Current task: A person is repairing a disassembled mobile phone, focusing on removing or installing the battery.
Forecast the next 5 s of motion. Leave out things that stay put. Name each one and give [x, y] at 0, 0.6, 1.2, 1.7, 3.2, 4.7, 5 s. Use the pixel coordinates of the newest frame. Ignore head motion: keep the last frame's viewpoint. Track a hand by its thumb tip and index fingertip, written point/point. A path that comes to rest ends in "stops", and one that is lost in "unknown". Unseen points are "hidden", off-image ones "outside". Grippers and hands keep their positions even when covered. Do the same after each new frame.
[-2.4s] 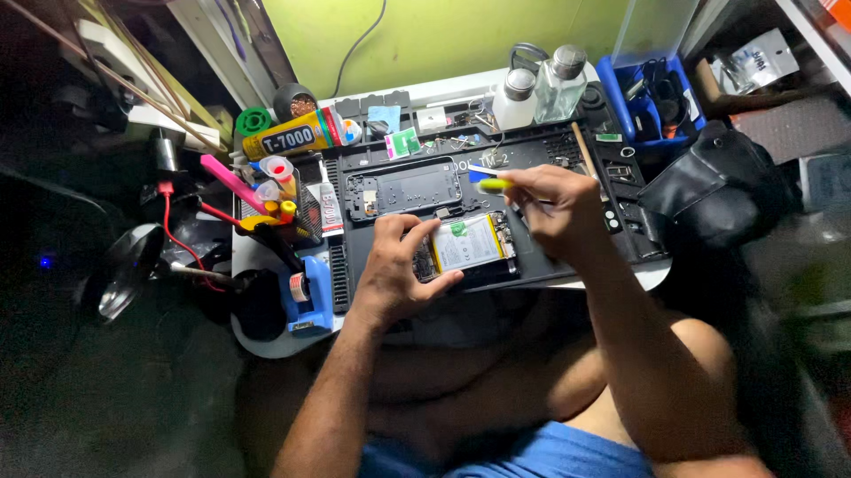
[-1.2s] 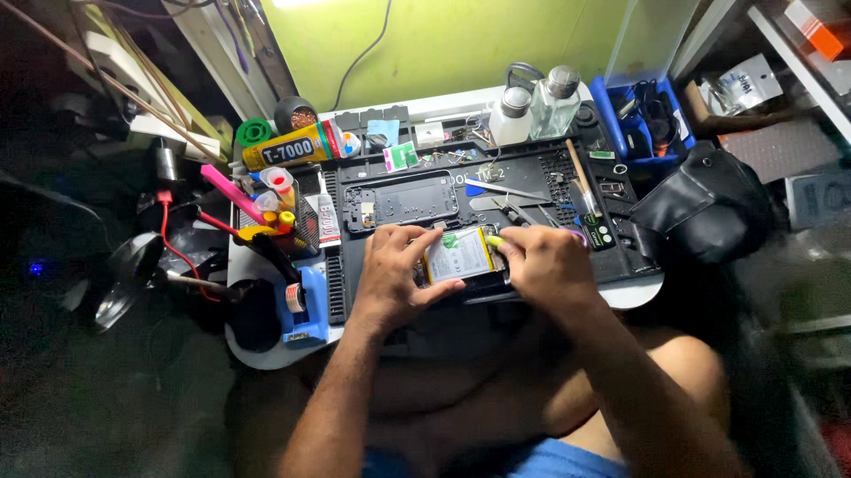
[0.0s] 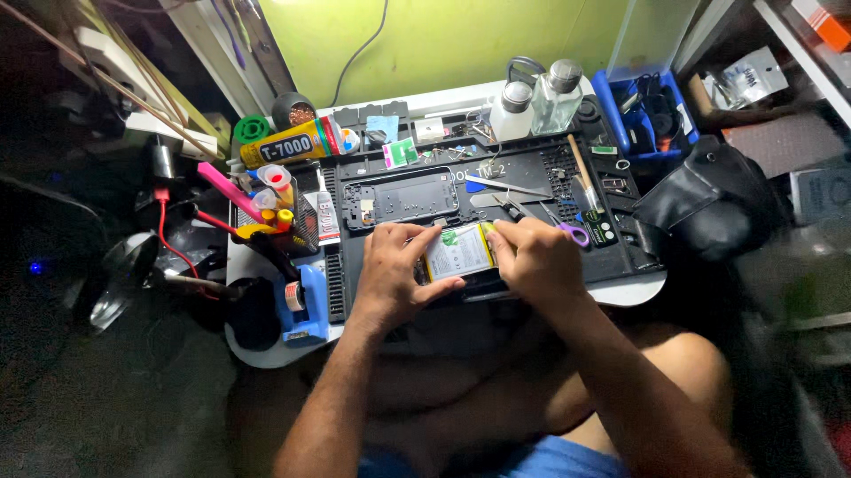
small yellow-green brush: [492, 232] [483, 229] [484, 232] [487, 234] [493, 247] [495, 237] [494, 252]

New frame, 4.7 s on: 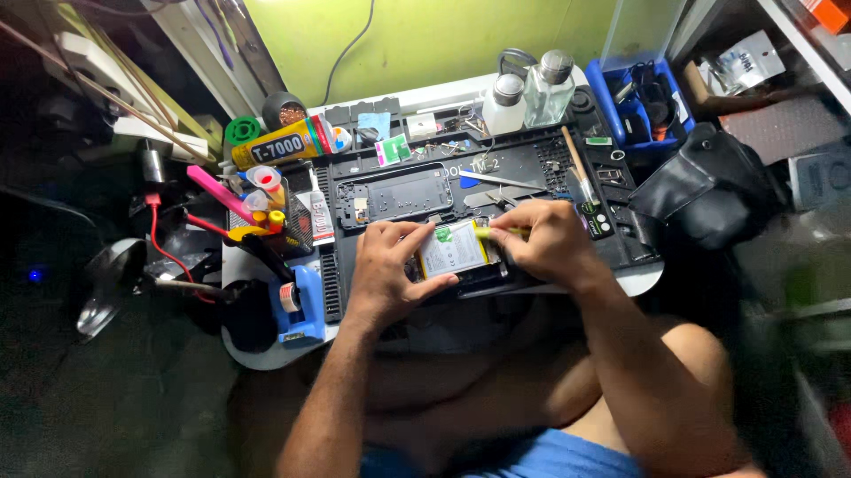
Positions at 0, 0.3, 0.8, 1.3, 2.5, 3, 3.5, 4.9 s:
small yellow-green brush: [489, 232] [489, 248] [490, 254] [490, 253] [489, 235] [484, 229] [483, 225] [417, 243]
left hand: [453, 283]/[432, 227] [454, 282]/[432, 227] [454, 282]/[432, 227] [453, 281]/[433, 226] [452, 283]/[433, 228] [453, 285]/[433, 229] [453, 284]/[425, 215] [449, 289]/[410, 201]
right hand: [492, 234]/[489, 233] [494, 244]/[492, 239] [496, 248]/[493, 242] [495, 248]/[492, 243] [493, 238]/[491, 234] [485, 234]/[482, 231] [481, 230]/[480, 228] [427, 246]/[423, 248]

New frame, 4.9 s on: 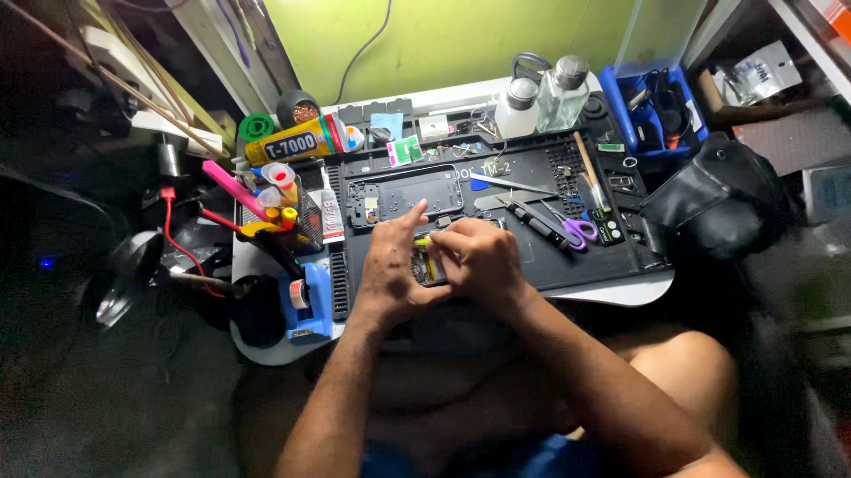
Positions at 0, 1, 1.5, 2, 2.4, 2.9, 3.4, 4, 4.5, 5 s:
small yellow-green brush: [427, 242] [475, 232] [482, 235] [460, 256] [460, 261] [480, 241] [495, 229] [485, 240] [475, 261] [482, 256]
left hand: [458, 288]/[422, 200] [460, 292]/[440, 216] [462, 291]/[443, 227] stops
right hand: [437, 245]/[433, 246] [474, 234]/[473, 233] [480, 238]/[480, 239] [463, 254]/[463, 252] [467, 256]/[467, 252] [482, 244]/[480, 244] [494, 233]/[494, 234] [486, 247]/[485, 244] [481, 260]/[479, 258] [487, 255]/[486, 251]

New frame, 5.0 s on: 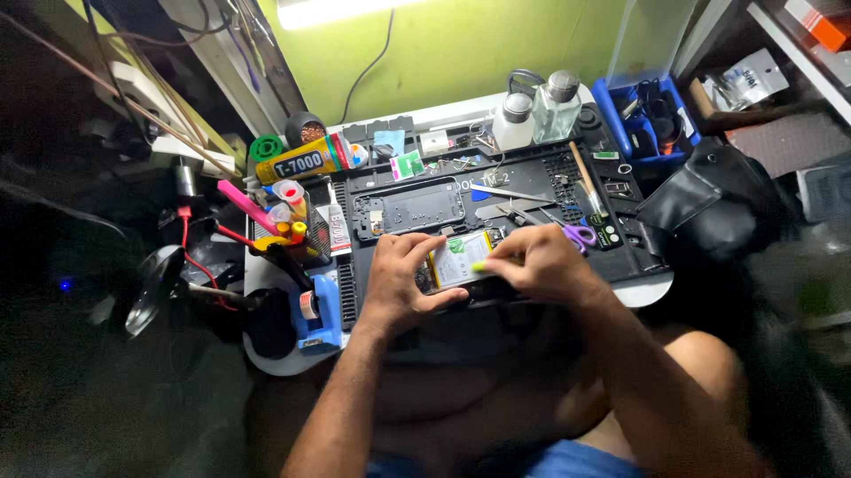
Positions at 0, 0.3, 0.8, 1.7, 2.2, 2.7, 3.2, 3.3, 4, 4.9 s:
small yellow-green brush: [484, 267] [480, 274] [486, 253] [485, 269] [470, 260] [486, 238] [469, 260] [464, 266] [470, 262] [481, 253]
left hand: [461, 297]/[443, 239] [464, 296]/[446, 238] [456, 274]/[444, 240] [462, 295]/[446, 239] stops
right hand: [489, 266]/[487, 261] [485, 271]/[483, 270] [488, 256]/[488, 252] [486, 279]/[494, 272] [470, 261]/[464, 260] [483, 243]/[478, 240] [471, 259]/[467, 258] [467, 262]/[466, 262] [471, 262]/[469, 264] [482, 255]/[479, 248]

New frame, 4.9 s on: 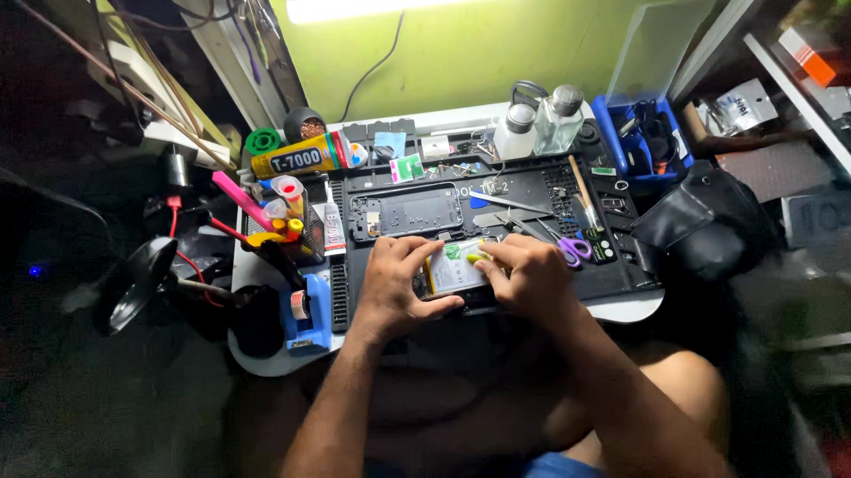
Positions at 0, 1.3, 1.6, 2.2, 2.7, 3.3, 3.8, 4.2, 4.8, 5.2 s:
right hand: [479, 260]/[476, 254] [466, 260]/[464, 258] [467, 261]/[465, 258] [467, 260]/[467, 258] [476, 249]/[474, 247] [469, 247]/[467, 239] [470, 248]/[470, 244] [466, 256]/[466, 250] [470, 249]/[470, 244] [468, 246]/[466, 240]

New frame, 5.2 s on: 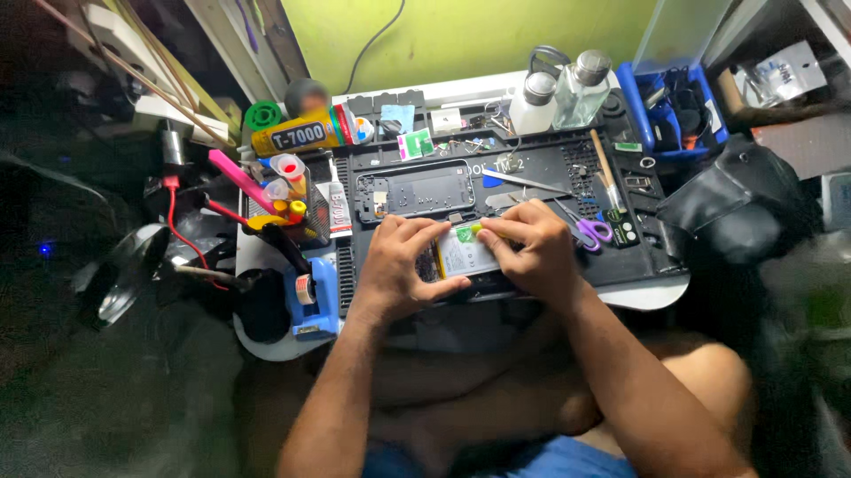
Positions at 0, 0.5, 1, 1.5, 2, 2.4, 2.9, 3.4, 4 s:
small yellow-green brush: [483, 230] [481, 230] [484, 226] [479, 235] [475, 246] [484, 231] [495, 243] [514, 235] [509, 219]
right hand: [480, 229]/[478, 223] [482, 230]/[480, 225] [484, 229]/[482, 225] [480, 232]/[480, 227] [477, 238]/[477, 235] [480, 237]/[482, 234] [495, 239]/[493, 237] [516, 235]/[509, 232] [511, 225]/[505, 209]

